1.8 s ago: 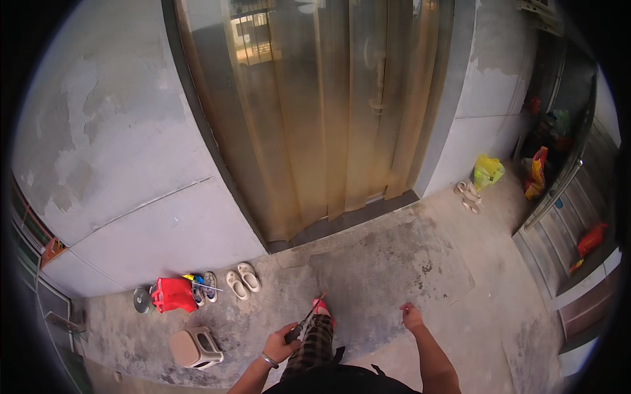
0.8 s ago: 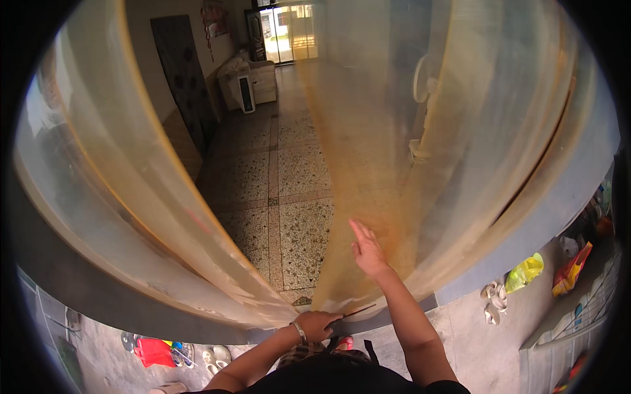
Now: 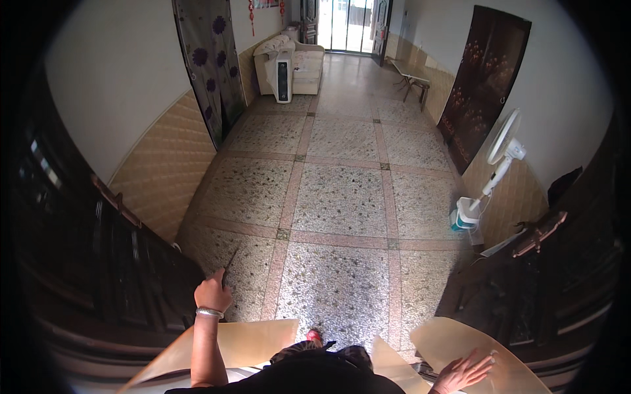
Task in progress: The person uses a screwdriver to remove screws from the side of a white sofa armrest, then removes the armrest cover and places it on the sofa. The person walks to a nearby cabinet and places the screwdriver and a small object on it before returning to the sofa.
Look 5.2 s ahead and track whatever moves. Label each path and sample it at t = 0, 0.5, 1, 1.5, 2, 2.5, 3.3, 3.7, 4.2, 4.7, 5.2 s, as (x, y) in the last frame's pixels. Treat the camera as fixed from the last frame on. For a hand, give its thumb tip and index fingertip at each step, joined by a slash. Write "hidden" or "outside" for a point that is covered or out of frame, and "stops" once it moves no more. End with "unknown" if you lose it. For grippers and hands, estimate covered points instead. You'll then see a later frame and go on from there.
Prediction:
long screwdriver with red and black handle: (226, 269) (273, 179) (286, 136) (312, 97) (303, 79) (296, 58) (283, 46) stops
left hand: (225, 287)/(223, 271) (272, 192)/(266, 182) (289, 143)/(283, 141) (311, 100)/(307, 100) (305, 80)/(302, 81) (295, 60)/(293, 59) (282, 46)/(281, 46) stops
right hand: (465, 356)/(481, 348) (382, 308)/(386, 311) (382, 181)/(385, 181) (384, 193)/(384, 196) (355, 109)/(357, 111) (346, 111)/(347, 112) (316, 69)/(317, 71) (300, 59)/(300, 59) (289, 55)/(287, 53) stops

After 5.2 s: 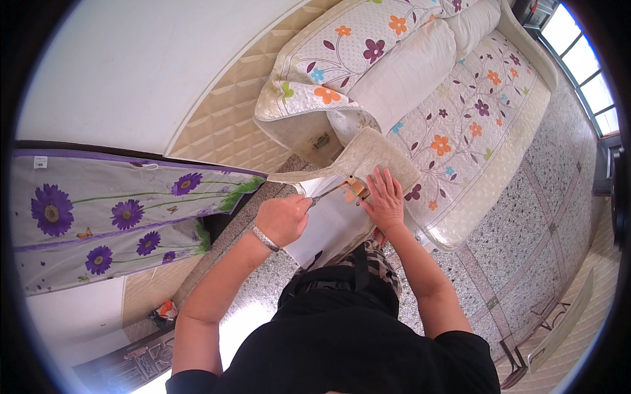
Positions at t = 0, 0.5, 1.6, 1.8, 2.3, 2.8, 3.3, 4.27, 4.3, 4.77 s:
long screwdriver with red and black handle: (315, 199) (316, 199) (316, 200) (316, 200) (321, 197) (323, 194) (327, 186) (320, 186) stops
left hand: (305, 216)/(308, 205) (305, 216)/(308, 206) (305, 216)/(309, 205) (305, 216)/(309, 204) (308, 211)/(312, 208) (311, 209)/(312, 206) (313, 200)/(313, 199) (315, 195)/(307, 192) (314, 196)/(306, 192) (310, 189)/(304, 198)

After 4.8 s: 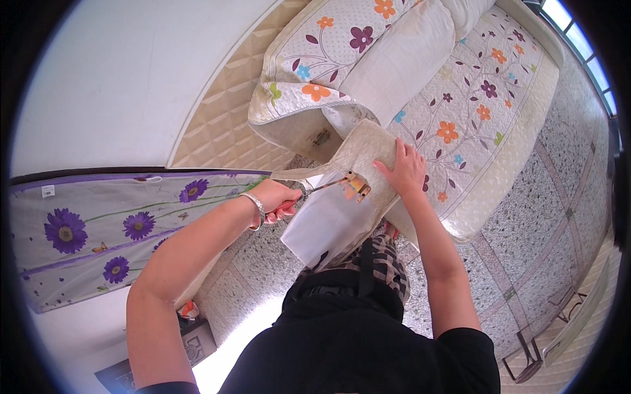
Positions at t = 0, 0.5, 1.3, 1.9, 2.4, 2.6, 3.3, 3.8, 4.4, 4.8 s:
left hand: (301, 195)/(296, 203) (293, 204)/(294, 199) (298, 194)/(288, 199) (297, 191)/(290, 188) (293, 206)/(298, 200) (298, 190)/(287, 187) (300, 194)/(299, 185) (297, 214)/(301, 210) (301, 213)/(302, 205) (289, 197)/(279, 192)

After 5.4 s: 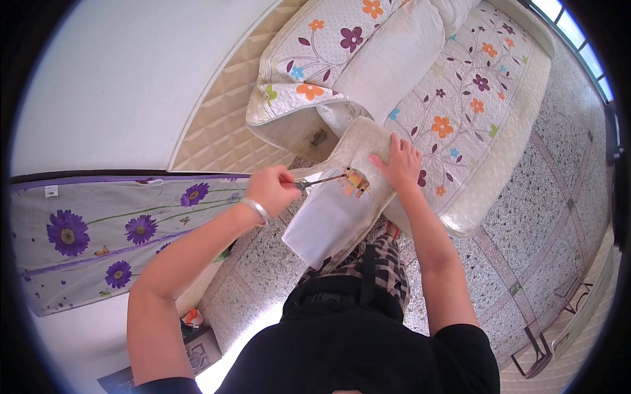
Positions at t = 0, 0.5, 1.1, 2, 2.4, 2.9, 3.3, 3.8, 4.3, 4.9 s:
long screwdriver with red and black handle: (308, 184) (309, 191) (310, 190) (307, 180) (311, 186) (301, 186) (303, 185) (305, 184) (291, 181) (299, 183)
left hand: (295, 192)/(289, 184) (294, 206)/(296, 199) (296, 206)/(299, 202) (296, 189)/(288, 183) (296, 203)/(296, 196) (291, 194)/(279, 191) (281, 195)/(284, 189) (291, 194)/(293, 188) (286, 185)/(278, 183) (288, 189)/(278, 189)
right hand: (374, 157)/(396, 135) (374, 157)/(395, 135) (372, 157)/(393, 134) (373, 159)/(394, 134) (373, 156)/(394, 133) (372, 156)/(392, 133) (342, 176)/(344, 179) (338, 178)/(343, 173) (337, 177)/(340, 174) (341, 178)/(346, 173)

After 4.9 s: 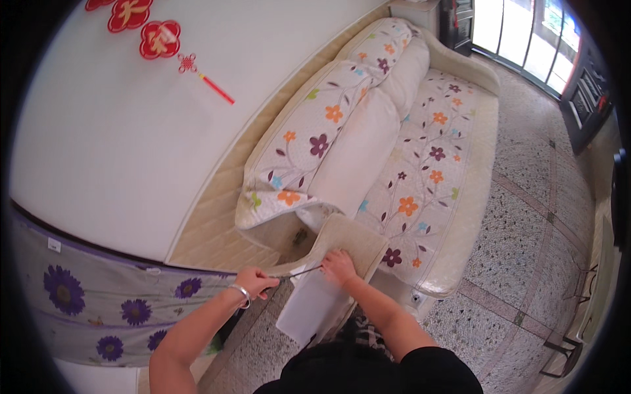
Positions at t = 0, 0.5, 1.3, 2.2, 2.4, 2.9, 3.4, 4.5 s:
long screwdriver with red and black handle: (286, 277) (286, 282) (288, 285) (286, 290) (287, 291) (282, 289) stops
left hand: (277, 283)/(268, 284) (277, 292)/(269, 286) (283, 299)/(279, 291) (276, 288)/(275, 297) (280, 302)/(273, 294) (277, 300)/(268, 294) (273, 294)/(264, 293) (270, 298)/(262, 292)
right hand: (322, 270)/(326, 265) (324, 270)/(326, 267) (326, 268)/(328, 265) (327, 269)/(327, 265) (325, 269)/(326, 266) (323, 271)/(326, 267) (321, 270)/(324, 266) (377, 227)/(375, 229)

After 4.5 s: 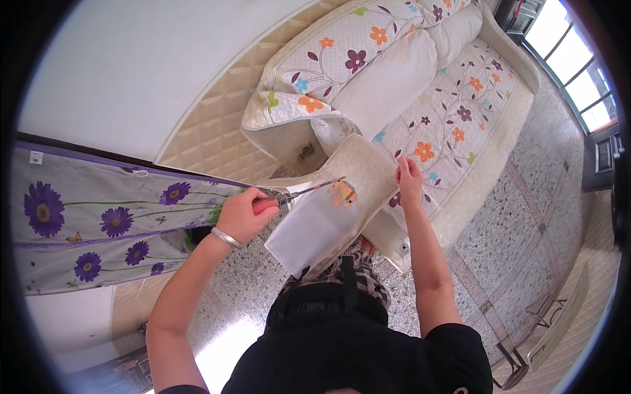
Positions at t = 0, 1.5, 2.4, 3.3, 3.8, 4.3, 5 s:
long screwdriver with red and black handle: (292, 196) (315, 189) (315, 189) (317, 187) (320, 188) (323, 180) (315, 175)
left hand: (275, 209)/(265, 201) (302, 203)/(304, 194) (302, 204)/(304, 194) (303, 200)/(303, 196) (307, 200)/(314, 193) (307, 190)/(313, 184) (308, 171)/(300, 177)
right hand: (400, 160)/(397, 162) (369, 161)/(374, 157) stops

